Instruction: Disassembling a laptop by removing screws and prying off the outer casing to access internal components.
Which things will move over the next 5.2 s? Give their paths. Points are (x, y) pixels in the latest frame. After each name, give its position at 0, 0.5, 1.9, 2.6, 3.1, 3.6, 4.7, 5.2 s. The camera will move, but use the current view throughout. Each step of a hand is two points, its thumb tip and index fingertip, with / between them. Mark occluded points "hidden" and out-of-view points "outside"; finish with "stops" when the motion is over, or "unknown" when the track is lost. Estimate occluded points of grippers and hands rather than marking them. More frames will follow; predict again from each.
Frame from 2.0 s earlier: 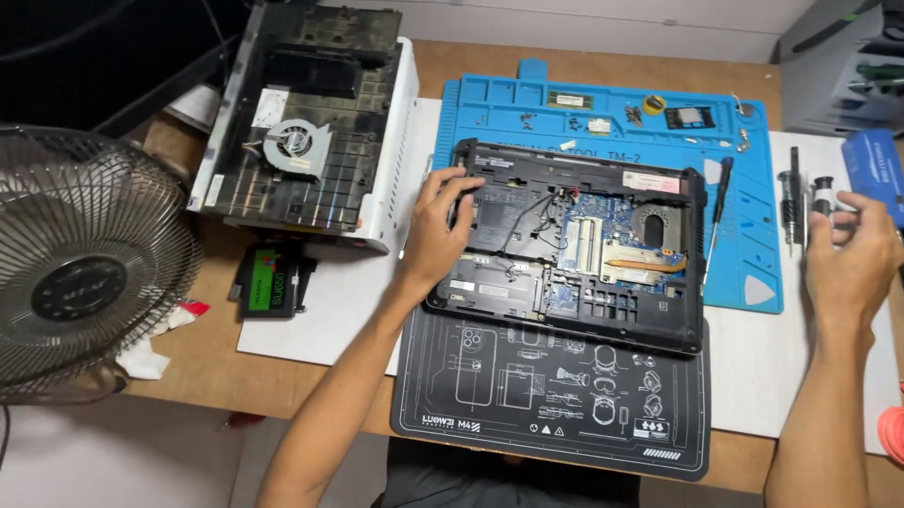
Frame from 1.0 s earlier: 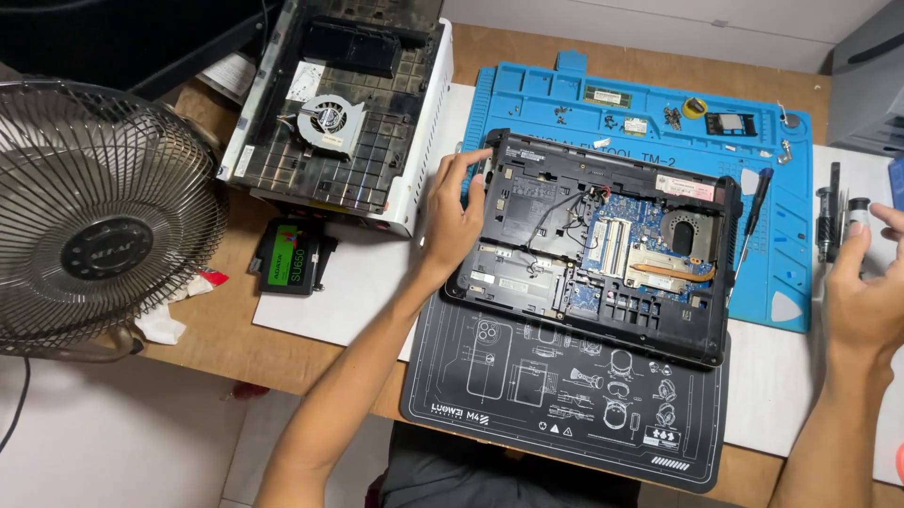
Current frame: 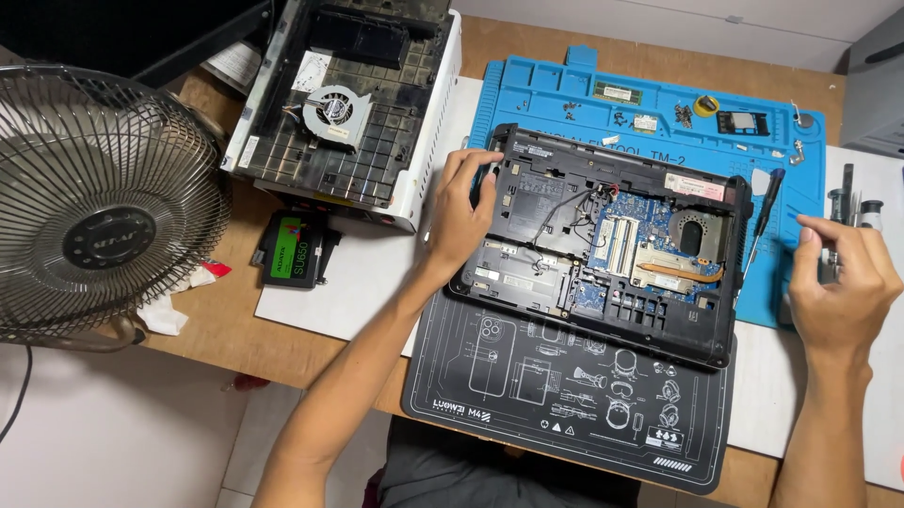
silver and black HP laptop: (599, 244) (599, 244) (599, 244) (606, 236) (620, 231) (632, 231) stops
left hand: (492, 176)/(500, 155) (493, 178)/(500, 161) (501, 181)/(502, 198) (511, 184)/(505, 196) (514, 184)/(509, 190) (488, 174)/(501, 147) (525, 178)/(518, 197) (519, 186)/(506, 203)
right hand: (816, 229)/(804, 219) (811, 232)/(801, 220) (757, 234)/(750, 225) (766, 228)/(762, 227) (783, 225)/(772, 255) (816, 228)/(778, 240) (820, 247)/(804, 258) (819, 252)/(809, 255)

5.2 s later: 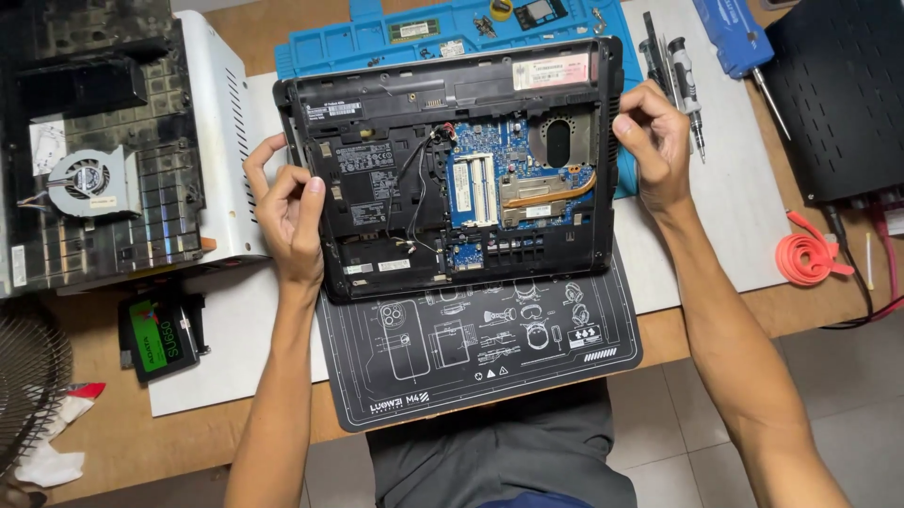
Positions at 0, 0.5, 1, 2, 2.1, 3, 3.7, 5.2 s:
silver and black HP laptop: (455, 172) (463, 182) (466, 179) (447, 152) (443, 147) (503, 226) (506, 199) (479, 210)
left hand: (316, 181)/(320, 201) (309, 192)/(315, 202) (299, 193)/(319, 203) (273, 179)/(279, 156) (275, 182)/(275, 158) (396, 236)/(415, 203) (392, 225)/(416, 194) (405, 249)/(408, 245)
right hand: (619, 120)/(617, 125) (621, 119)/(616, 124) (611, 129)/(624, 121) (692, 180)/(579, 100) (628, 193)/(562, 99) (626, 126)/(567, 142) (586, 149)/(559, 140) (685, 70)/(676, 54)

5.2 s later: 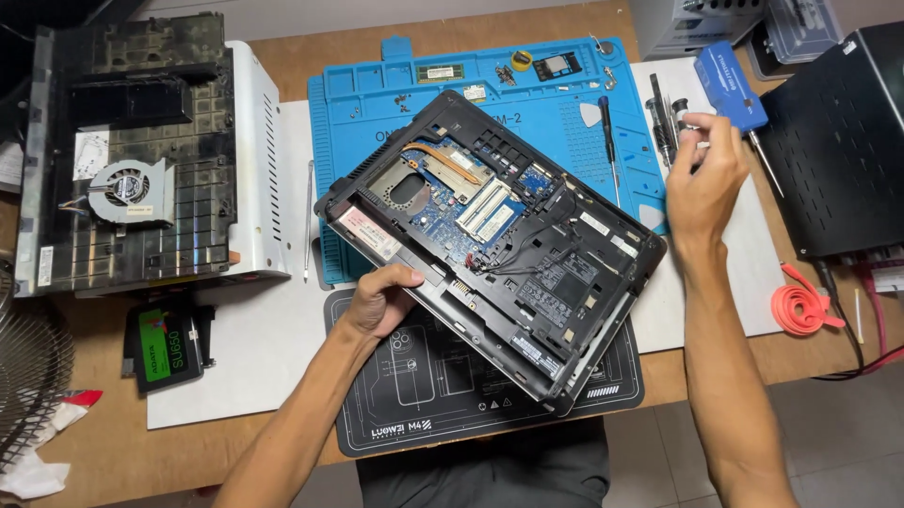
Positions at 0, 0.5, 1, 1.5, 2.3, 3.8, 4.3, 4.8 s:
silver and black HP laptop: (490, 247) (490, 211) (468, 166) (513, 130) (508, 127) (518, 189) (519, 202) (492, 253)
left hand: (415, 280)/(418, 276) (429, 278)/(440, 283) (427, 262)/(441, 260) (400, 252)/(413, 245) (340, 214)/(306, 175) (376, 230)/(391, 187) (392, 277)/(387, 248) (395, 382)/(404, 386)
right hand: (693, 134)/(685, 119) (668, 131)/(634, 136) (606, 108)/(579, 110) (670, 72)/(643, 63) (703, 115)/(719, 52) (707, 169)/(662, 158) (694, 88)/(668, 90) (654, 3)/(650, 15)

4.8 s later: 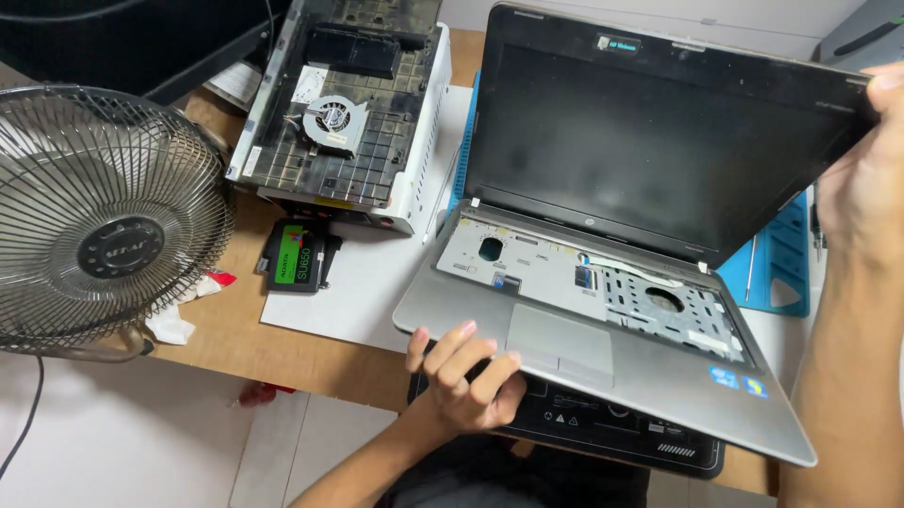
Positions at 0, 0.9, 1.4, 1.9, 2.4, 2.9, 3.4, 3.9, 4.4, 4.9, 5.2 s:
silver and black HP laptop: (607, 275) (589, 260) (587, 254) (584, 247) stops
left hand: (498, 357)/(513, 361) (495, 363)/(511, 370) (498, 349)/(512, 336) (568, 265)/(569, 251) (589, 234)/(592, 230) (587, 231)/(593, 237) (589, 230)/(602, 236) (589, 239)/(602, 230) (584, 235)/(572, 234) (581, 238)/(581, 234) (580, 236)/(589, 226)
right hand: (879, 81)/(869, 92) (895, 62)/(872, 25) unknown

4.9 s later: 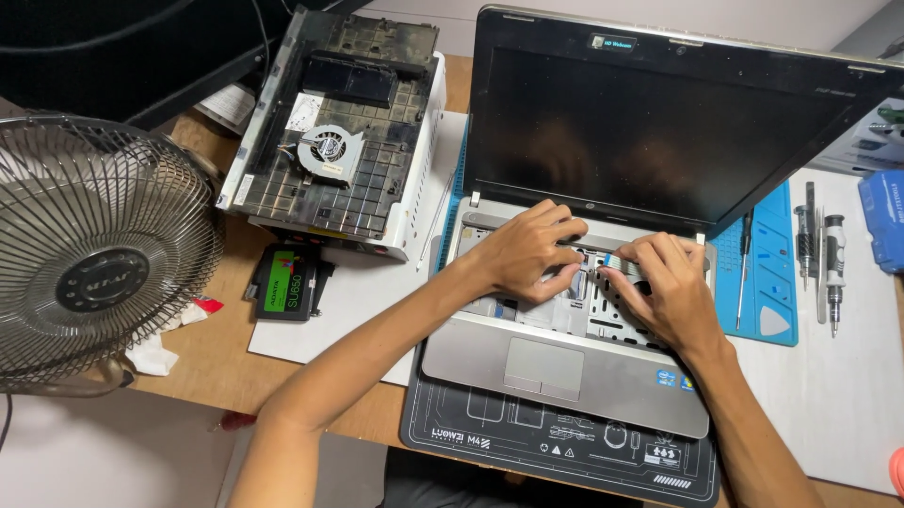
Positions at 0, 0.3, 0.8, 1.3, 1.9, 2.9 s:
silver and black HP laptop: (579, 275) (579, 275) (579, 275) (582, 282) (586, 282) (598, 328)
left hand: (577, 268)/(576, 262) (576, 265)/(584, 254) (573, 252)/(607, 230) (503, 403)/(517, 347) (476, 364)/(488, 356) (487, 392)/(509, 349)
right hand: (604, 268)/(617, 257) (601, 268)/(611, 251) (637, 256)/(650, 234) (763, 202)/(767, 192) (758, 203)/(765, 174) (707, 290)/(708, 271)

